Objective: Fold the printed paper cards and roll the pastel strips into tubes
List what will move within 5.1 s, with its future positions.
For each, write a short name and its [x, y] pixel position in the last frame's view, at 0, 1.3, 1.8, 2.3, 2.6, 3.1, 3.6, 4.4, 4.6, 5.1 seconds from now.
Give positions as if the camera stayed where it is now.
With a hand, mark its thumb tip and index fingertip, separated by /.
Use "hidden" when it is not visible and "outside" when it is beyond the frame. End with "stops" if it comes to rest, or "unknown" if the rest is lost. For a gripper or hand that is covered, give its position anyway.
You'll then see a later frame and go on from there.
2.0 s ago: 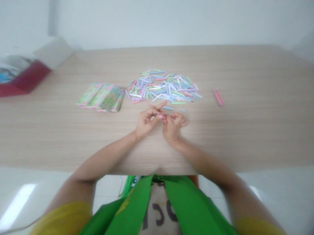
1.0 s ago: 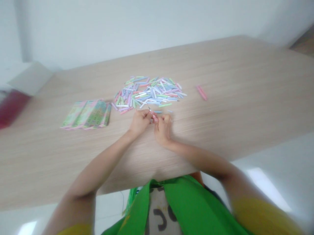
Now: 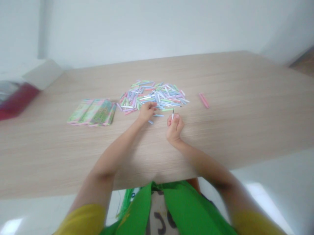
pink and white pen: [173, 117] [178, 111] [164, 117] [161, 122] [160, 123] [157, 122] [159, 123] [171, 119] [171, 118] [167, 131]
left hand: [154, 108]/[157, 104] [161, 109]/[162, 110] [153, 110]/[152, 111] [155, 119]/[156, 122] [153, 120]/[156, 123] [155, 121]/[154, 122] [158, 124]/[157, 122] [151, 122]/[152, 122] [153, 124]/[154, 124] [139, 116]/[138, 115]
right hand: [178, 115]/[168, 122] [182, 110]/[175, 115] [165, 116]/[164, 121] [163, 120]/[163, 125] [162, 121]/[163, 125] [157, 121]/[161, 125] [161, 119]/[161, 122] [178, 115]/[164, 119] [179, 116]/[170, 117] [166, 129]/[162, 132]

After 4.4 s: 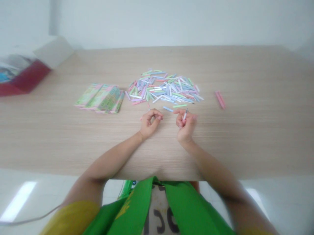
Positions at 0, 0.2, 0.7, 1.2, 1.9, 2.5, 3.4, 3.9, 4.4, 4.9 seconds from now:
pink and white pen: [184, 117] [186, 116] [178, 129] [185, 117] [175, 121] [171, 124] [169, 125] [174, 123] hidden hidden
short pink tube: [137, 102] [137, 102] [137, 102] [139, 103] [160, 119] [166, 126] hidden hidden hidden hidden
left hand: [162, 117]/[162, 117] [163, 119]/[164, 119] [149, 108]/[148, 107] [136, 101]/[136, 101] [161, 118]/[163, 115] [171, 127]/[169, 130] [174, 130]/[166, 130] [171, 128]/[175, 118] [144, 103]/[146, 102] [149, 82]/[151, 81]
right hand: [195, 114]/[176, 116] [196, 115]/[183, 115] [178, 128]/[172, 130] [187, 115]/[180, 116] [176, 120]/[172, 124] [175, 118]/[166, 127] [172, 123]/[167, 121] [183, 118]/[174, 121] [184, 116]/[178, 122] [181, 117]/[176, 119]

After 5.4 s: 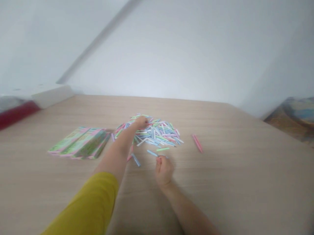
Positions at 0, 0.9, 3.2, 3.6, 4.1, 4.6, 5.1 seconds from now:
pink and white pen: hidden hidden [139, 175] [142, 175] [144, 180] [144, 177] [146, 177]
right hand: [159, 158]/[157, 160] [152, 157]/[153, 158] [143, 179]/[144, 166] [140, 181]/[142, 169] [143, 180]/[143, 169] [143, 181]/[147, 168] [145, 180]/[148, 167]

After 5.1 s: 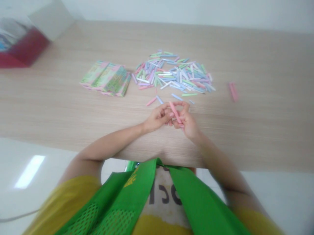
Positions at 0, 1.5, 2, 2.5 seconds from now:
pink and white pen: [176, 113] [170, 112] [174, 120] [179, 125]
left hand: [175, 117]/[177, 109] [175, 115]/[173, 112] [172, 118]/[171, 115] [172, 121]/[175, 118]
right hand: [175, 115]/[177, 106] [169, 119]/[171, 108] unknown

